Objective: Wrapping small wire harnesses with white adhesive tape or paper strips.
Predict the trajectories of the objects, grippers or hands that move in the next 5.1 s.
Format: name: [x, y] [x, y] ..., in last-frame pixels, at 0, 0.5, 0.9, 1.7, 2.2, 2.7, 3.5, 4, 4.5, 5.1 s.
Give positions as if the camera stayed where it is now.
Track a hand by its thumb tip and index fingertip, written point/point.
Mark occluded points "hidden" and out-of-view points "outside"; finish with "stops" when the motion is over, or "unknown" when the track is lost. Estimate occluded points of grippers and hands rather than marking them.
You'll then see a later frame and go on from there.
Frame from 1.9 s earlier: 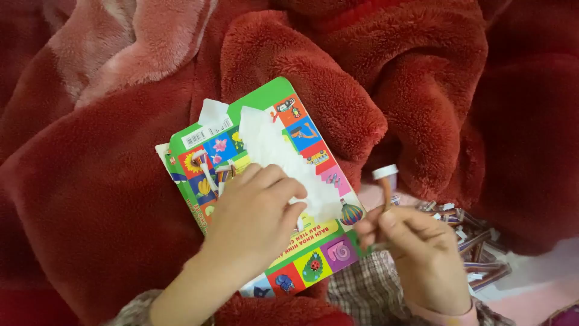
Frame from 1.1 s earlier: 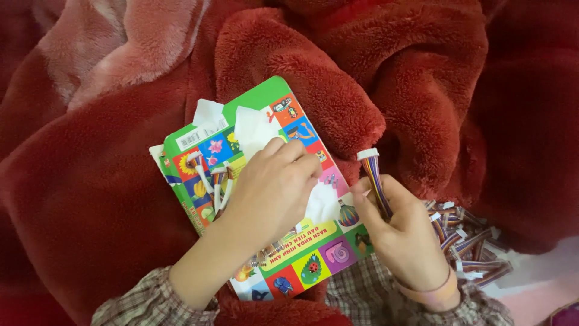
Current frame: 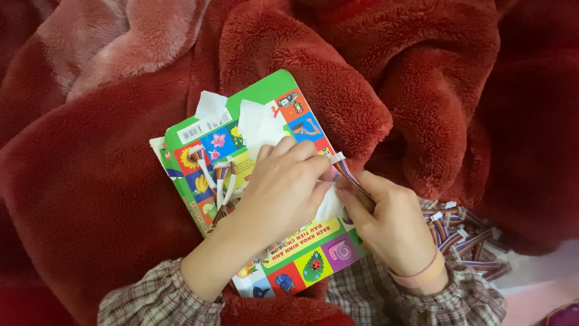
multicolored wire harness with white connectors: [355, 183] [354, 182] [353, 182] [358, 185] [380, 196] [373, 188] [364, 188] [364, 183] [307, 221] [345, 188]
white tape piece: [212, 107] [212, 107] [212, 107] [212, 107] [212, 107] [212, 107] [195, 107] [188, 98] [296, 105] [302, 205]
left hand: [329, 184]/[323, 181] [332, 182]/[325, 179] [328, 183]/[324, 178] [307, 193]/[301, 194] [313, 225]/[312, 219] [226, 149]/[229, 145] [185, 98]/[184, 102] [182, 97]/[178, 101] [295, 214]/[278, 121] [304, 206]/[299, 198]
right hand: [349, 202]/[343, 187] [347, 200]/[344, 193] [347, 206]/[342, 194] [343, 201]/[341, 194] [361, 209]/[354, 199] [355, 196]/[345, 195] [347, 199]/[345, 184] [373, 185]/[356, 177] [318, 224]/[295, 222] [354, 195]/[334, 189]

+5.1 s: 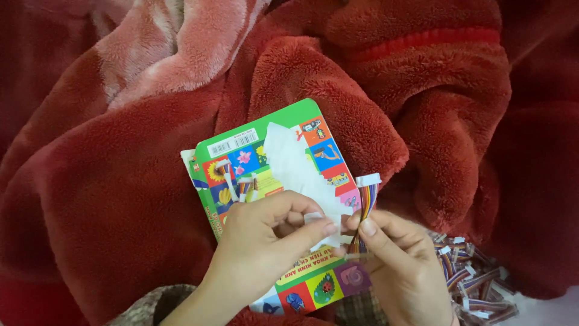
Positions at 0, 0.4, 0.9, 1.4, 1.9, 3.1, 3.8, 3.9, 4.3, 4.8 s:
multicolored wire harness with white connectors: [364, 218] [358, 223] [336, 231] [331, 227] [319, 255] [336, 261] [334, 265] [340, 269] [337, 261] [335, 250]
white tape piece: [323, 231] [327, 238] [327, 238] [325, 246] [332, 242] [337, 260] [334, 265] [340, 269] [337, 260] [335, 250]
left hand: [325, 232]/[321, 224] [312, 242]/[315, 242] [335, 238]/[322, 242] [336, 226]/[321, 235] [319, 290]/[331, 273] [329, 262]/[319, 260] [332, 267]/[329, 262] [332, 272]/[344, 259] [338, 260]/[347, 256] [339, 269]/[318, 267]
right hand: [372, 226]/[353, 218] [360, 230]/[344, 218] [343, 253]/[333, 228] [344, 256]/[343, 245] [349, 283]/[348, 270] [344, 280]/[344, 264] [359, 283]/[339, 269] [356, 283]/[351, 282] [350, 276]/[346, 264] [355, 269]/[327, 283]

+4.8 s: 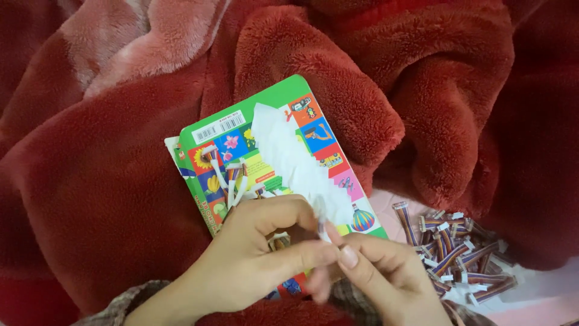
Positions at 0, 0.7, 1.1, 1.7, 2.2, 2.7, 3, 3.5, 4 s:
multicolored wire harness with white connectors: [325, 235] [233, 186] [208, 179] [225, 173] stops
white tape piece: [325, 235] [235, 183] [208, 179] [225, 173] stops
multicolored wire harness with white connectors: [406, 224] hidden hidden [410, 213] [334, 244] [318, 238] [329, 259] [375, 225] [407, 202]
left hand: [328, 257]/[306, 256] [240, 187]/[237, 195] [203, 175]/[196, 189] [299, 259]/[309, 215] [318, 254]/[338, 187] [328, 217]/[338, 188] [329, 284]/[330, 267] [317, 246]/[316, 233] [320, 198]/[314, 194]
right hand: [347, 253]/[319, 269] [408, 219]/[403, 214] [396, 209]/[410, 205] [428, 232]/[439, 220] [351, 252]/[337, 234] [322, 258]/[320, 297] [342, 289]/[333, 318] [361, 258]/[348, 269] [404, 221]/[386, 214]

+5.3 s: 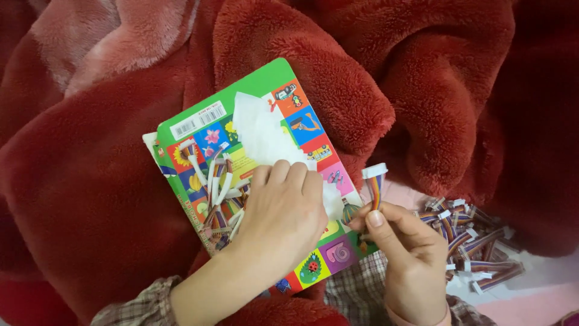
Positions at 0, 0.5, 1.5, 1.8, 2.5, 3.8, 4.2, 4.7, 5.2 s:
multicolored wire harness with white connectors: [375, 201] [373, 202] [329, 213] [341, 226] [462, 222] [431, 230] [434, 231] [409, 258] [394, 261]
white tape piece: hidden hidden hidden hidden [380, 226] [356, 222] [362, 207] stops
left hand: [316, 205]/[313, 191] [321, 227]/[320, 218] [286, 203]/[310, 159] [310, 188]/[304, 174] [306, 184]/[299, 178] [346, 209]/[346, 215] [354, 240]/[363, 228] [354, 239]/[350, 238] [348, 241]/[346, 241]
right hand: [374, 221]/[365, 210] [373, 214]/[357, 204] [340, 229]/[309, 192] [349, 234]/[321, 206] [412, 234]/[415, 250] [376, 251]/[372, 242] [377, 242]/[369, 239] [362, 253]/[359, 239] [356, 249]/[355, 238]

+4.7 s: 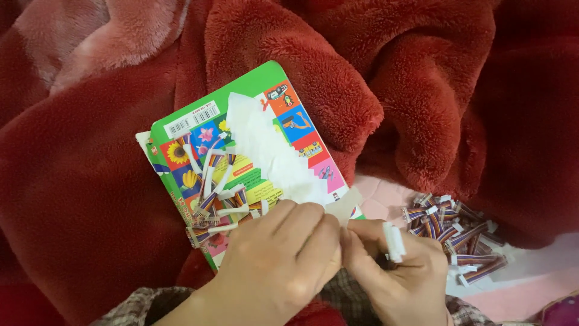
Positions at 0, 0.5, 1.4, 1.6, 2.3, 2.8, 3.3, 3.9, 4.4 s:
multicolored wire harness with white connectors: [392, 249] [378, 252] [399, 229] [411, 225] [450, 218] [454, 216] [469, 200] [534, 202] [503, 208]
white tape piece: [344, 205] [343, 201] [328, 225] [336, 224] [400, 160] [394, 159] [408, 150] [455, 205] [416, 223]
white tape piece: hidden hidden hidden [310, 203] [357, 219] [364, 246] [395, 243] [367, 209] [356, 199]
left hand: [338, 232]/[333, 230] [332, 233]/[330, 233] [314, 210]/[305, 214] [298, 194]/[292, 195] [342, 204]/[331, 208] [349, 231]/[348, 208] [380, 233]/[386, 230] [366, 216]/[358, 197] [364, 205]/[370, 138]
right hand: [347, 246]/[344, 232] [341, 242]/[340, 232] [350, 246]/[343, 247] [362, 247]/[356, 249] [379, 226]/[404, 165] [377, 233]/[401, 158] [398, 224]/[410, 148] [519, 183]/[478, 211] [466, 200]/[431, 212]

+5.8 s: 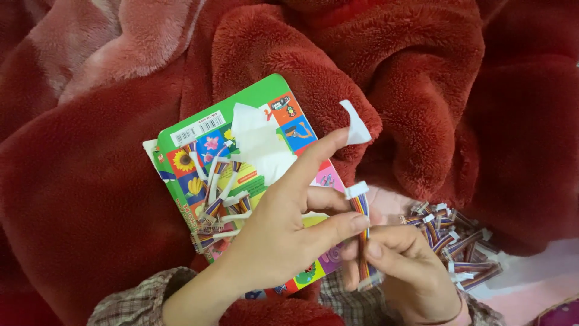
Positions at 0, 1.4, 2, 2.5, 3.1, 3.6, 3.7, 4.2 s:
multicolored wire harness with white connectors: [364, 237] [378, 211] [375, 208] [363, 214] [354, 220] stops
white tape piece: [356, 126] [350, 205] [350, 203] [367, 231] [348, 228] stops
left hand: [352, 228]/[345, 137] [343, 223]/[341, 214] [338, 217]/[333, 214] [362, 240]/[357, 238] [347, 228]/[333, 231] stops
right hand: [371, 243]/[343, 257] [390, 223]/[370, 221] [387, 220]/[365, 212] [369, 237]/[360, 213] [358, 238]/[348, 215] [360, 239]/[349, 217] [361, 240]/[349, 216] [369, 239]/[353, 218]

